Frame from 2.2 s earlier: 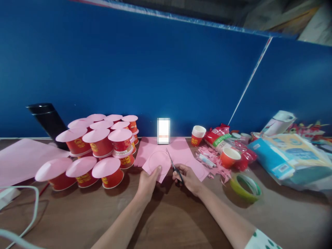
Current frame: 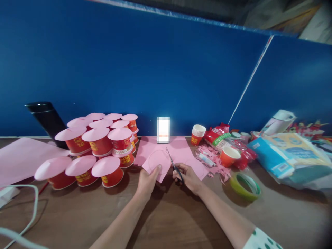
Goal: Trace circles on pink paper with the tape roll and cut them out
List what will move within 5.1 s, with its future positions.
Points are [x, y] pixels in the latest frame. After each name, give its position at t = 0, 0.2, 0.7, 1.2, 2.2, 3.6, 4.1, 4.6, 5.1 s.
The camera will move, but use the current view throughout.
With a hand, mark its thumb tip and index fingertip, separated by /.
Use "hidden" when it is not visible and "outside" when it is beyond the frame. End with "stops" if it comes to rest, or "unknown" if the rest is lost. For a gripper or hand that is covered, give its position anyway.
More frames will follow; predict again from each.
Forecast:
pink paper piece with traced circle: [157, 163] [157, 163] [157, 163] [157, 162] [148, 158] hidden [154, 165] stops
black-handled scissors: [174, 167] [174, 167] [174, 166] [174, 167] [181, 165] [177, 168] [180, 167] [178, 174] [180, 174]
left hand: [162, 164]/[160, 163] [161, 165]/[160, 163] [161, 164]/[160, 163] [161, 165]/[160, 164] [153, 162]/[150, 158] unknown
right hand: [173, 172]/[171, 169] [172, 173]/[172, 168] [172, 172]/[171, 169] [172, 172]/[171, 168] [178, 165]/[181, 168] [174, 171]/[174, 165] [177, 170]/[177, 164] [173, 177]/[175, 170] [176, 176]/[176, 170]

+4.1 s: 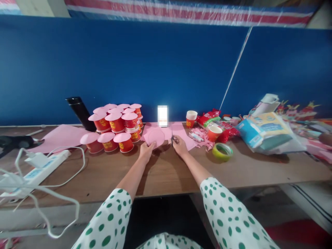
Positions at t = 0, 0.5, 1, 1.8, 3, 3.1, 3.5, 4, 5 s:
right hand: [171, 139]/[171, 137] [167, 143]/[169, 140] [169, 142]/[170, 140] [166, 145]/[166, 141] stops

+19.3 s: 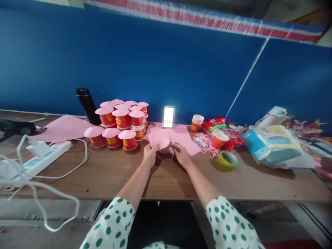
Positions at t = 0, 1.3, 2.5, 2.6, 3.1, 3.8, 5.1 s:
pink paper piece with traced circle: [159, 138] [158, 139] [162, 140] [163, 140] [167, 140] [167, 141] [164, 143]
black-handled scissors: [172, 145] [176, 144] [177, 144] [177, 145] [180, 142] [179, 142] [176, 146]
left hand: [161, 142]/[159, 142] [161, 143]/[158, 141] [161, 144]/[159, 142] [161, 144]/[159, 142] [163, 144]/[159, 142] [161, 143]/[159, 141] [168, 147]/[166, 144]
right hand: [170, 148]/[169, 146] [173, 145]/[173, 143] [174, 145]/[174, 142] [173, 145]/[174, 141] [176, 143]/[176, 140] [174, 145]/[177, 140] [171, 147]/[174, 141]

